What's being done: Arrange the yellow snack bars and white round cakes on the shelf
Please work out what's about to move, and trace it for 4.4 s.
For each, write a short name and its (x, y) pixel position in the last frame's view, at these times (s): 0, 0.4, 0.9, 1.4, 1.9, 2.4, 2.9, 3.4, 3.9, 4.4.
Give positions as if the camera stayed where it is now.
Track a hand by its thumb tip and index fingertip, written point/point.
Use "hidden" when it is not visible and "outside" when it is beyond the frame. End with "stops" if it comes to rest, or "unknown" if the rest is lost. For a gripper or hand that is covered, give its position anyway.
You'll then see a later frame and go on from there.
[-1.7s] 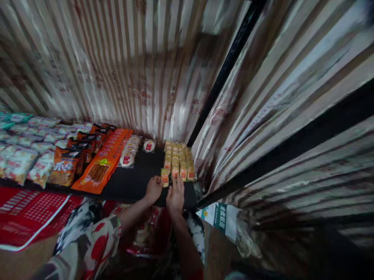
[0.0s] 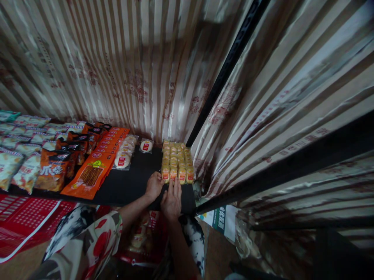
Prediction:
left hand: (162, 180)/(162, 179) (163, 180)/(162, 179) (163, 181)/(163, 179) (166, 173)/(160, 165) (169, 172)/(165, 163) (169, 170)/(162, 162) (161, 183)/(160, 172) (164, 182)/(162, 170) (164, 179)/(164, 169) (164, 180)/(165, 171)
right hand: (168, 191)/(171, 179) (168, 192)/(171, 179) (167, 191)/(171, 179) (181, 176)/(189, 168) (179, 174)/(186, 166) (180, 175)/(188, 167) (170, 189)/(175, 179) (171, 192)/(174, 182) stops

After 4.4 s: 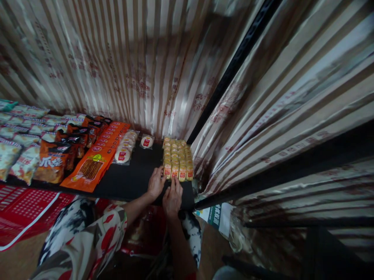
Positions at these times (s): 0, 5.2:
left hand: (164, 176)/(165, 167) (136, 215)/(135, 212)
right hand: (170, 188)/(172, 177) (151, 211)/(143, 215)

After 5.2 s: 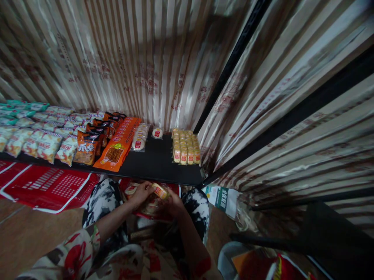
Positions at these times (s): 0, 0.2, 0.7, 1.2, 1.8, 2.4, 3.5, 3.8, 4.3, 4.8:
yellow snack bar with red label: (160, 191) (161, 191) (163, 189) (170, 182) (181, 174) (188, 171) (179, 160) stops
left hand: (155, 188)/(154, 187) (157, 189)/(156, 185) (158, 191)/(156, 190) (169, 190)/(165, 190) (177, 182)/(176, 180) (186, 173)/(187, 171) (176, 161)/(176, 159) stops
right hand: (167, 187)/(160, 190) (169, 186)/(163, 189) (171, 180)/(168, 185) (175, 179)/(173, 181) (179, 179)/(179, 176) (189, 175)/(190, 169) (180, 171)/(181, 161) stops

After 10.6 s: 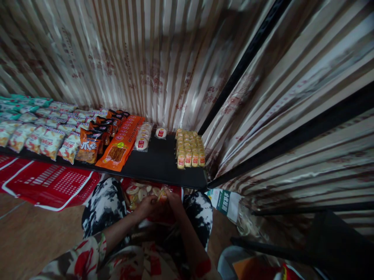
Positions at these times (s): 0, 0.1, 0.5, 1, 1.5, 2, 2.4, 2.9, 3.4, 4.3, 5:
yellow snack bar with red label: (163, 195) (164, 194) (172, 188) (181, 179) (188, 173) (192, 169) (191, 167) stops
left hand: (160, 203)/(157, 206) (161, 202)/(158, 205) (170, 195)/(171, 195) (177, 186)/(178, 185) (183, 178)/(185, 175) (188, 175)/(187, 167) (189, 174)/(188, 168) (179, 170)/(178, 161) (180, 168)/(180, 159) (181, 170)/(180, 159) (181, 171)/(180, 159)

